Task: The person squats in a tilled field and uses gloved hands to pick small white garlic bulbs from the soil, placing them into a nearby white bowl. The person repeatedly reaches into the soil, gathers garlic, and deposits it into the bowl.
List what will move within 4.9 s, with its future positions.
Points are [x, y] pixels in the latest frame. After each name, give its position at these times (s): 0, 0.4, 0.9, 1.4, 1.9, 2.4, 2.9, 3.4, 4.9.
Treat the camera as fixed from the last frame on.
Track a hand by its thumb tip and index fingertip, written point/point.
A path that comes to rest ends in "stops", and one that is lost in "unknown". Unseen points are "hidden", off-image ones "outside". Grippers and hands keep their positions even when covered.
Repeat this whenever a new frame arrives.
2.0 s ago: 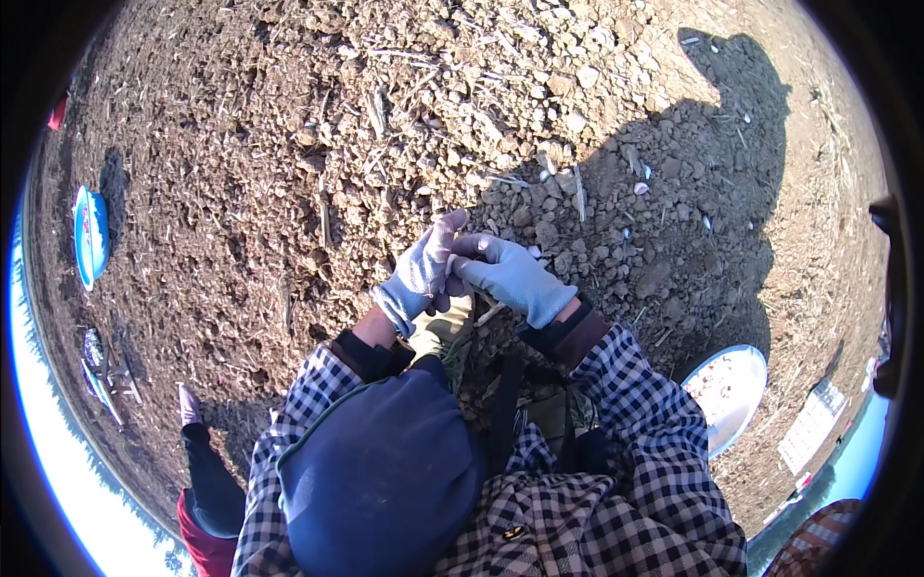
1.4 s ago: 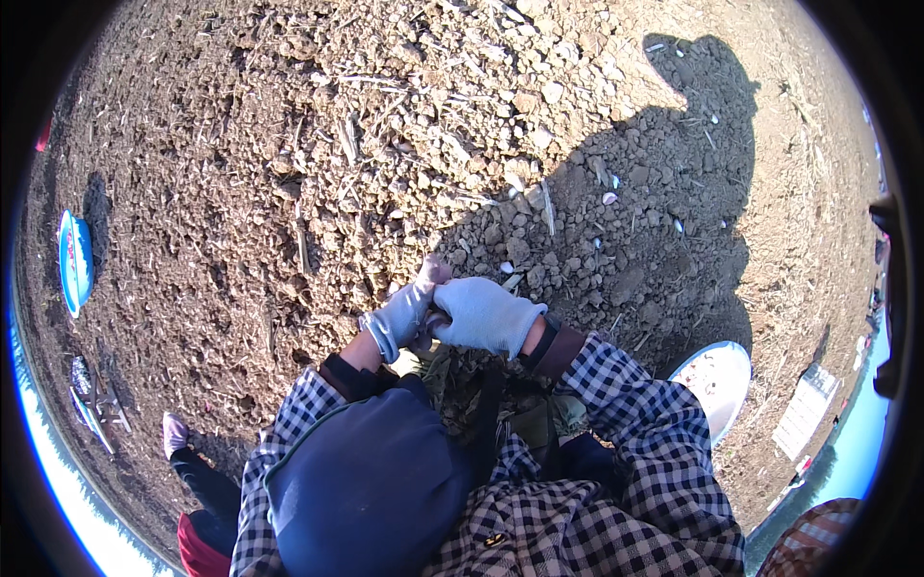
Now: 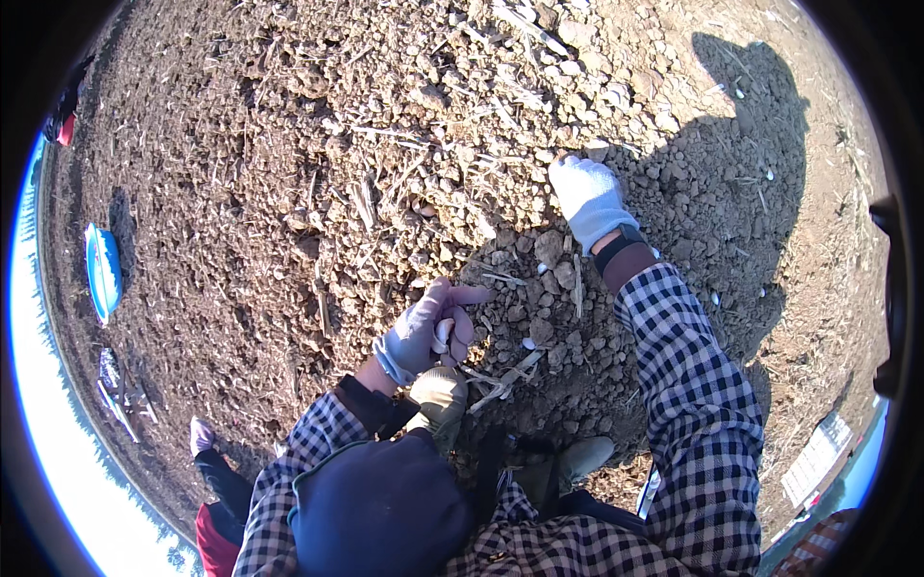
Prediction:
white garlic clove: [443, 332] [449, 330] [457, 327] [449, 328] [454, 321] [460, 315] [488, 266] hidden [660, 185]
white garlic clove: [439, 346] [445, 295] [510, 261] [610, 98] hidden hidden hidden hidden hidden
left hand: [439, 278]/[483, 300] [406, 257]/[473, 274] [440, 268]/[489, 289] [446, 279]/[481, 291] [453, 277]/[484, 287] [447, 263]/[487, 277] [421, 249]/[482, 251] [438, 262]/[492, 256] [443, 265]/[487, 264]
right hand: [567, 179]/[568, 173] [464, 308]/[461, 277] [503, 258]/[502, 244] [585, 111]/[584, 98] [560, 118]/[562, 115] [567, 111]/[568, 113] [482, 303]/[484, 281] [652, 212]/[650, 207] [680, 202]/[677, 199]

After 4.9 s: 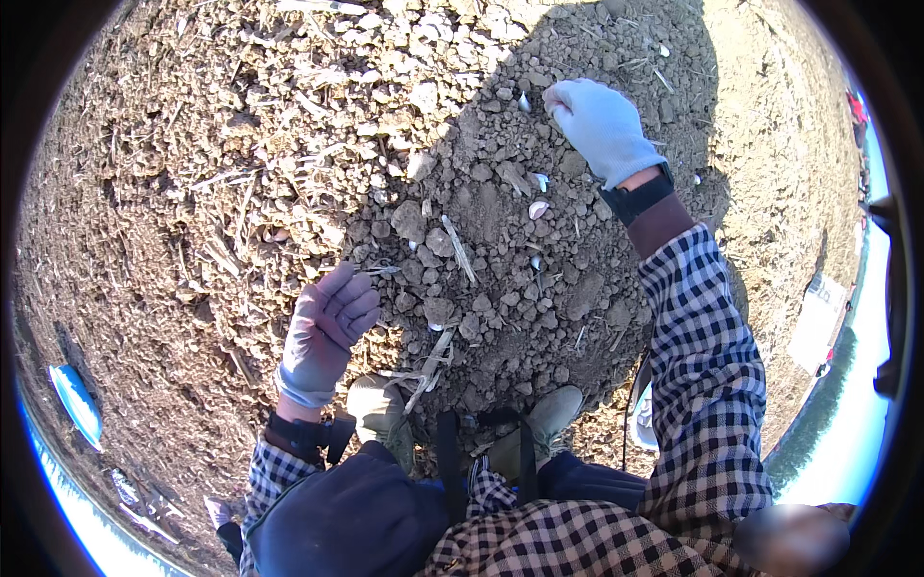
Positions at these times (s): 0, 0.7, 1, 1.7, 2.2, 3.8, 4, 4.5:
pinkish garlic clove: [539, 209] [533, 211] [492, 83] hidden hidden hidden hidden hidden
left hand: [300, 290]/[354, 265] [331, 269]/[326, 243] [362, 255]/[350, 219] [374, 264]/[364, 227] [374, 262]/[363, 224] [357, 263]/[349, 226] stops
right hand: [555, 112]/[553, 110] [531, 219]/[537, 208] [492, 91]/[497, 86] [395, 17]/[392, 2] [352, 19]/[367, 15] [523, 43]/[524, 44] [514, 26]/[521, 27] [512, 32]/[520, 36]

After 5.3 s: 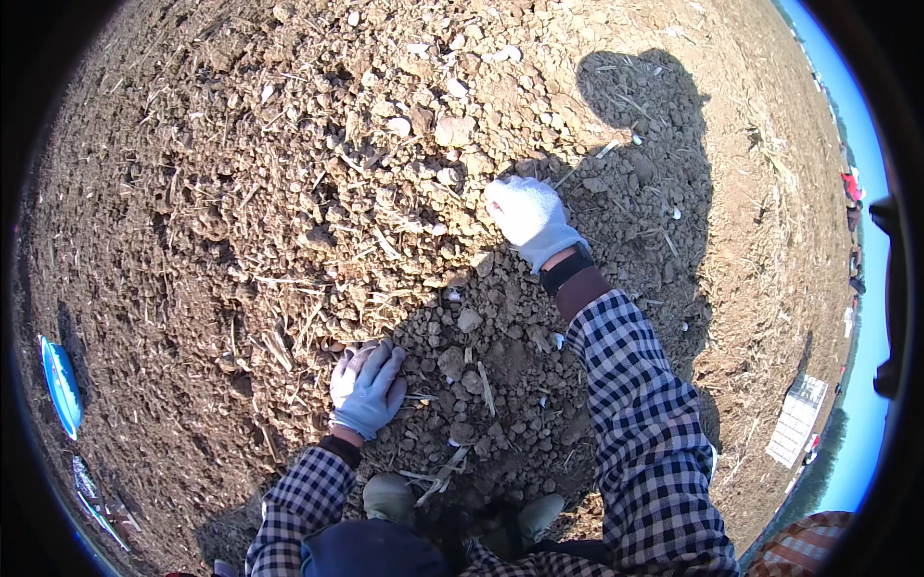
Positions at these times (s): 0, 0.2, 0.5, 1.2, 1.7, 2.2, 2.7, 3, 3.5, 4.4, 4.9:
left hand: [401, 381]/[400, 350] [401, 380]/[399, 351] [400, 383]/[398, 353] [405, 383]/[404, 353] [415, 382]/[412, 353] [421, 381]/[417, 351] [418, 380]/[415, 352] [414, 380]/[412, 353] [415, 386]/[411, 357] stops
right hand: [496, 200]/[496, 196] [499, 202]/[502, 193] [568, 129]/[572, 132] [550, 130]/[555, 128] [410, 125]/[422, 121] [348, 190]/[355, 185] [375, 194]/[377, 188] [477, 102]/[481, 103] [432, 88]/[448, 86] [428, 57]/[424, 54] [357, 73]/[362, 68]

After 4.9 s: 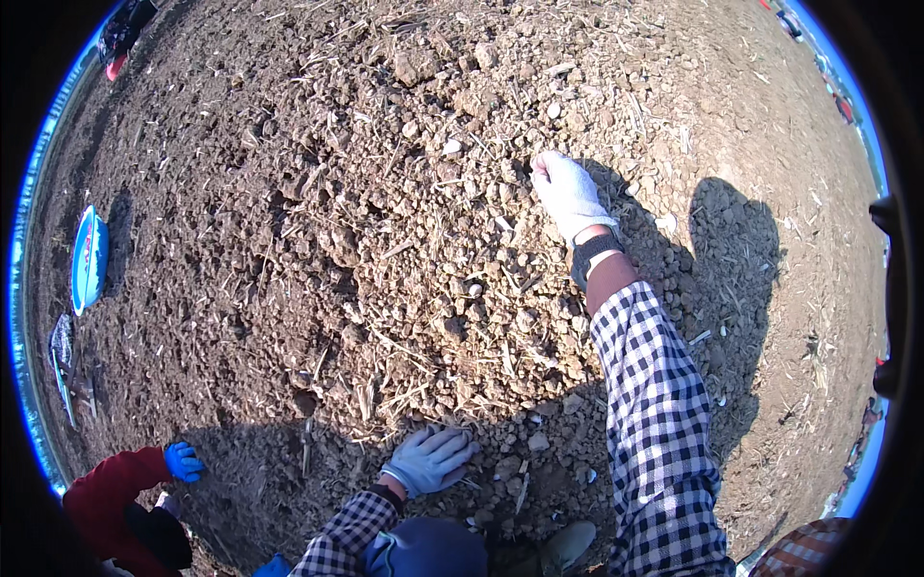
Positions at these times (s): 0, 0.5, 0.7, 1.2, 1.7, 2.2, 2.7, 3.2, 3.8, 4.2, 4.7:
left hand: [463, 468]/[472, 447] [464, 468]/[475, 447] [464, 469]/[474, 446] [465, 471]/[475, 447] [466, 468]/[475, 446] [465, 464]/[477, 442] [465, 462]/[477, 441] [434, 379]/[423, 340] [389, 420]/[373, 379] [381, 447]/[360, 409] [365, 467]/[355, 436]
right hand: [537, 172]/[541, 167] [539, 180]/[536, 173] [540, 183]/[537, 174] [539, 186]/[537, 167] [558, 194]/[555, 174] [526, 271]/[535, 240] [497, 352]/[505, 312] [467, 387]/[470, 348] [466, 432]/[477, 399] [442, 462]/[450, 435] [425, 489]/[431, 462]

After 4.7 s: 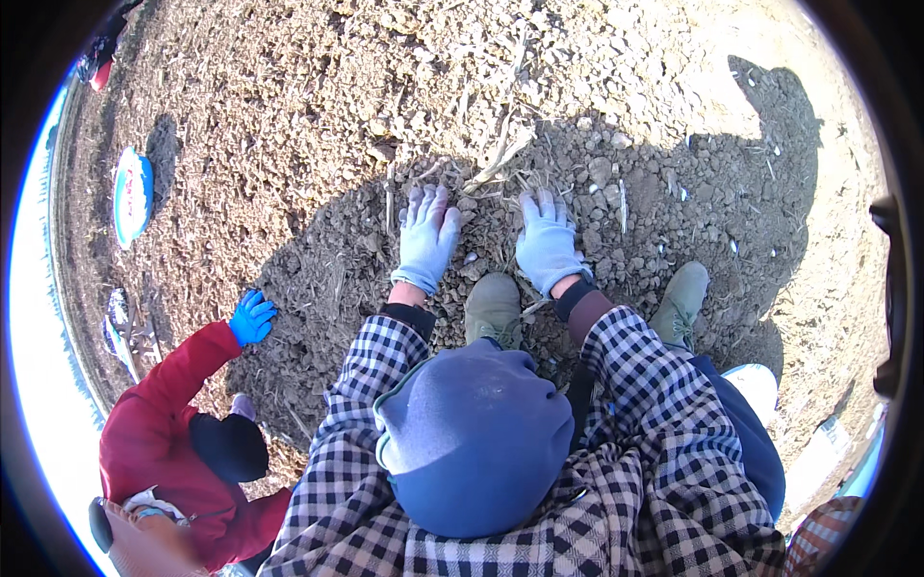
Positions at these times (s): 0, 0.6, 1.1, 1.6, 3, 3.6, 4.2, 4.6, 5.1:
dry corn stalk piece: [501, 159] [501, 159] [491, 176] [854, 180] hidden hidden hidden hidden hidden
left hand: [454, 214]/[439, 188] [470, 274]/[460, 248] [441, 292]/[439, 270] [399, 315]/[395, 297] unknown
right hand: [521, 234]/[522, 196] [494, 277]/[480, 250] [508, 165]/[506, 161] [848, 227]/[840, 215] unknown

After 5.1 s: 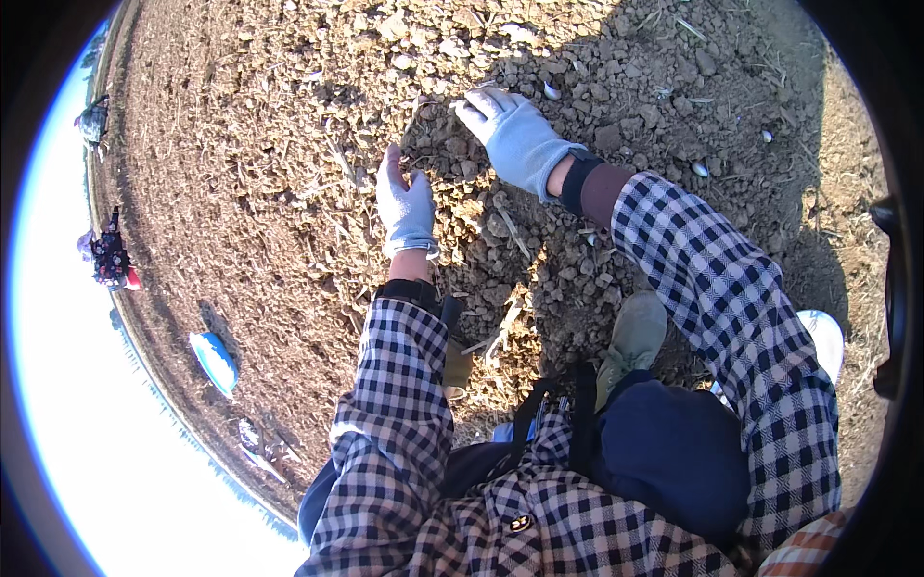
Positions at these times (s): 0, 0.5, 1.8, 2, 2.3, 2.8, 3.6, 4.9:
left hand: [419, 178]/[400, 153] [470, 241]/[440, 212] [550, 158]/[503, 119] [524, 158]/[487, 122] [540, 163]/[510, 121] [565, 234]/[549, 192] [604, 266]/[605, 219] [597, 283]/[606, 234]
right hand: [489, 139]/[456, 107] [520, 234]/[495, 196] [573, 151]/[547, 115] [610, 84]/[595, 43] [593, 117]/[562, 81] [619, 205]/[604, 165] [734, 150]/[722, 129] [772, 118]/[764, 107]

